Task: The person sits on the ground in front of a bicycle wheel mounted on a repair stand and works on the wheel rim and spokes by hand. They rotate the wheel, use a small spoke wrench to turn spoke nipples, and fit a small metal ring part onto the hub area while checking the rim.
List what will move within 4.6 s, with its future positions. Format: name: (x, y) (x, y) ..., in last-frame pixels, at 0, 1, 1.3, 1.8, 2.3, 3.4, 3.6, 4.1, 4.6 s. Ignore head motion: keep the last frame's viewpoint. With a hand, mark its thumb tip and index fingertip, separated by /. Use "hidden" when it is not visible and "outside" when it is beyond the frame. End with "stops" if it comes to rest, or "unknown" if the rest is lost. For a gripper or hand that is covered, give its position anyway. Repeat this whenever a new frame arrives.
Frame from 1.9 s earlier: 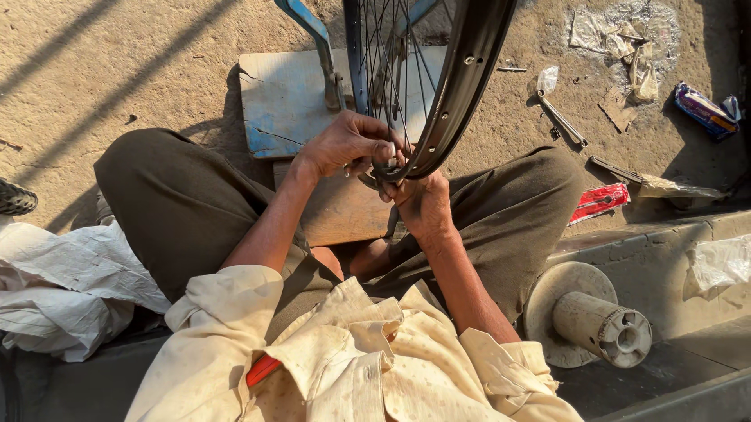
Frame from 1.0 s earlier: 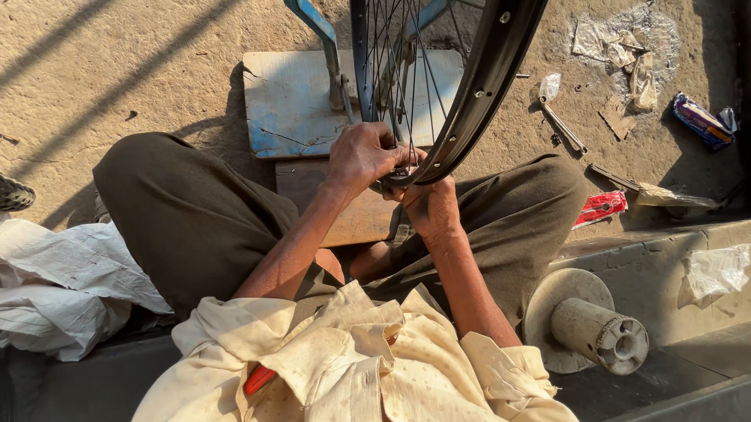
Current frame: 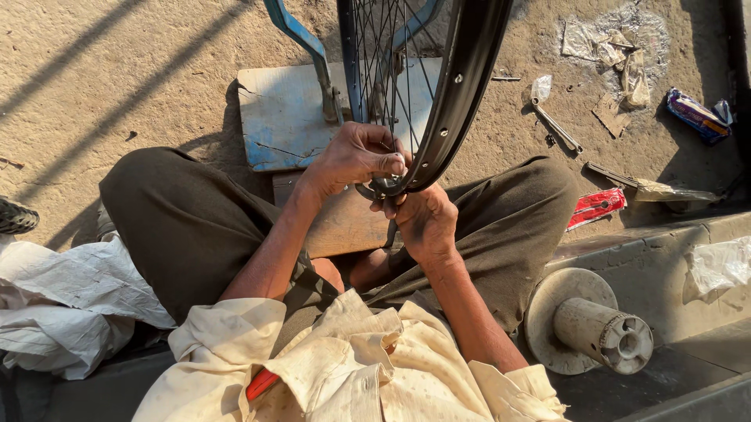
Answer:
black spoked bicycle wheel: (420, 84) (440, 69) (440, 70) (438, 72) (444, 78) (436, 48) (436, 58) (443, 66) (445, 58)
small ring-shaped metal spoke wrench: (394, 168) (397, 159) (391, 153) (394, 147) (389, 156) (413, 157) (402, 167) (407, 172) (398, 168)
left hand: (402, 166)/(403, 154) (397, 143)/(383, 136) (402, 113)/(394, 116) (398, 114)/(382, 101) (391, 134)/(385, 136) (412, 159)/(424, 146) (409, 169)/(403, 160) (407, 162)/(383, 154) (403, 145)/(387, 155)
right hand: (421, 182)/(394, 164) (397, 164)/(395, 149) (397, 165)/(396, 155) (406, 152)/(404, 133) (396, 160)/(398, 153) (444, 187)/(428, 157) (429, 180)/(415, 164) (408, 167)/(397, 163) (409, 156)/(396, 160)

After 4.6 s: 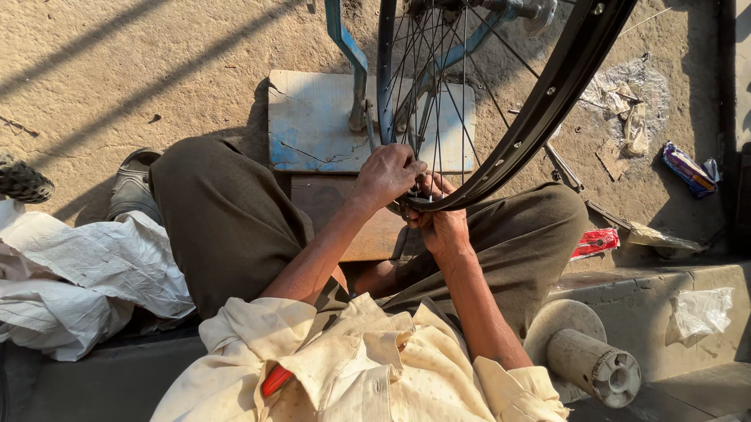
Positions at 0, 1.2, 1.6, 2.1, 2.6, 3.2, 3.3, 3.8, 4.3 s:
black spoked bicycle wheel: (479, 89) (477, 78) (480, 83) (478, 92) (480, 106) (475, 108) (475, 108) (471, 105) (481, 95)
left hand: (424, 164)/(408, 172) (428, 184)/(417, 175) (420, 178)/(406, 163) (437, 147)/(415, 133) (447, 157)/(427, 146) (419, 148)/(419, 162) (417, 166)/(418, 165) (431, 173)/(429, 170) (431, 176)/(414, 176)
right hand: (432, 175)/(418, 178) (430, 200)/(429, 179) (422, 190)/(419, 168) (421, 185)/(423, 173) (436, 179)/(440, 162) (419, 179)/(424, 172) (418, 179)/(425, 171) (432, 175)/(421, 177) (431, 189)/(430, 178)

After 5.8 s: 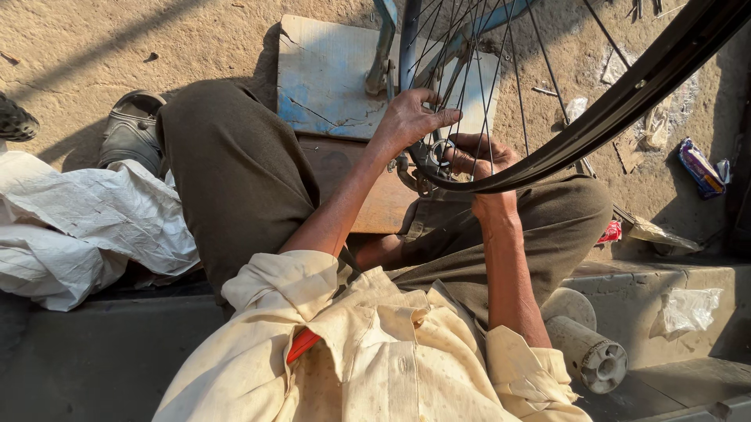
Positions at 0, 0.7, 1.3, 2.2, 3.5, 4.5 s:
black spoked bicycle wheel: (534, 82) (482, 113) (477, 94) (513, 70) (510, 72) (509, 86)
left hand: (461, 118)/(439, 103) (447, 150)/(435, 148) (443, 142)/(441, 143) (441, 143)/(444, 143) (444, 146)/(451, 141) (435, 134)/(440, 133)
right hand: (450, 154)/(455, 140) (451, 158)/(451, 146) (455, 165)/(439, 158) (455, 150)/(442, 142) stops

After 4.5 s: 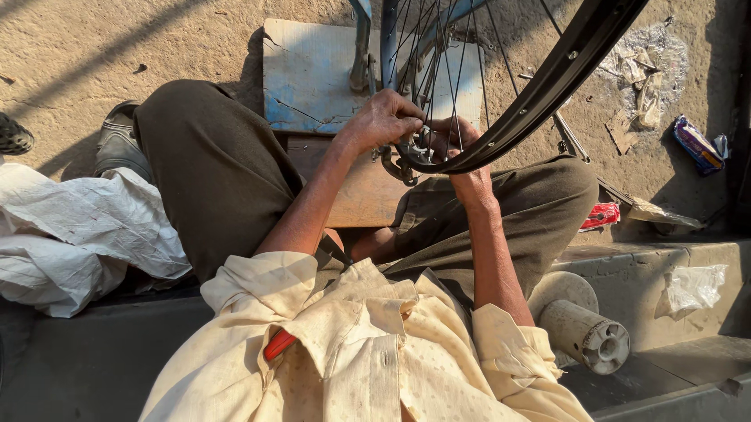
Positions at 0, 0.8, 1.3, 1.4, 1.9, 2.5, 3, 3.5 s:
black spoked bicycle wheel: (487, 73) (431, 110) (397, 96) (397, 93) (398, 88) (402, 88) (407, 83) (394, 80)
left hand: (419, 126)/(425, 125) (424, 129)/(412, 133) (408, 132)/(398, 128) (410, 130)/(402, 124) (407, 139)/(409, 136) (403, 133)/(391, 124) (399, 140)/(402, 145) (413, 149)/(397, 135)
right hand: (429, 135)/(429, 130) (484, 141)/(483, 128) (420, 134)/(412, 126) (418, 135)/(408, 129) (416, 131)/(398, 120) (419, 149)/(409, 128) (420, 148)/(407, 129) (441, 156)/(435, 135)

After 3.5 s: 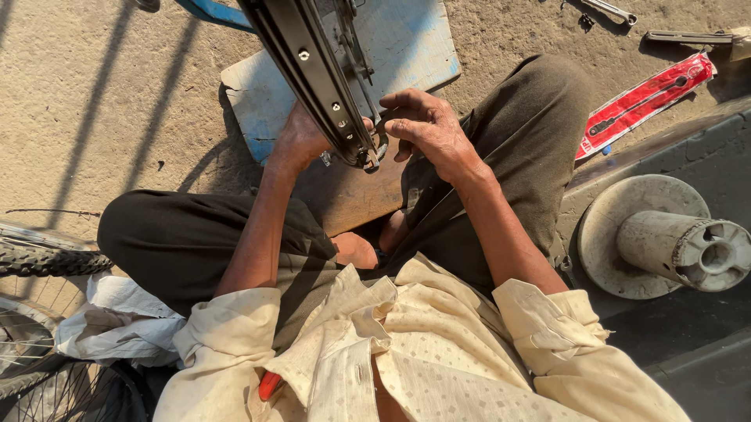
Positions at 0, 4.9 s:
black spoked bicycle wheel: (317, 70) (220, 106)
left hand: (370, 126)/(352, 119) (352, 201)/(345, 183)

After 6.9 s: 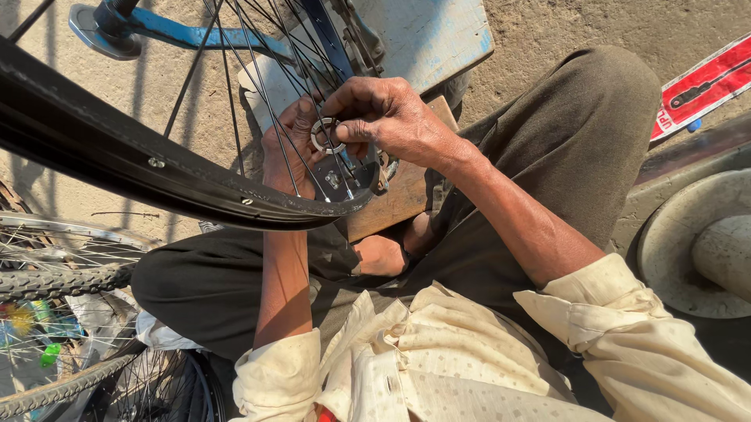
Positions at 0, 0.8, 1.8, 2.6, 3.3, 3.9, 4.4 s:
black spoked bicycle wheel: (199, 105) (208, 109) (209, 97) (204, 78) (199, 77) (198, 76) (203, 82)
small ring-shaped metal spoke wrench: (326, 134) (332, 135) (352, 153) (350, 165) stops
left hand: (303, 98)/(322, 98) (286, 112)/(317, 114) (369, 149)/(350, 145) (347, 174)/(355, 146) (354, 151)/(346, 148) (328, 170)/(335, 144) (341, 172)/(357, 140)
right hand: (336, 135)/(326, 119) (351, 135)/(331, 123) (402, 100)/(391, 89) (366, 159)/(344, 144) (363, 167)/(357, 141) (366, 145)/(353, 135) (365, 146)/(349, 140)

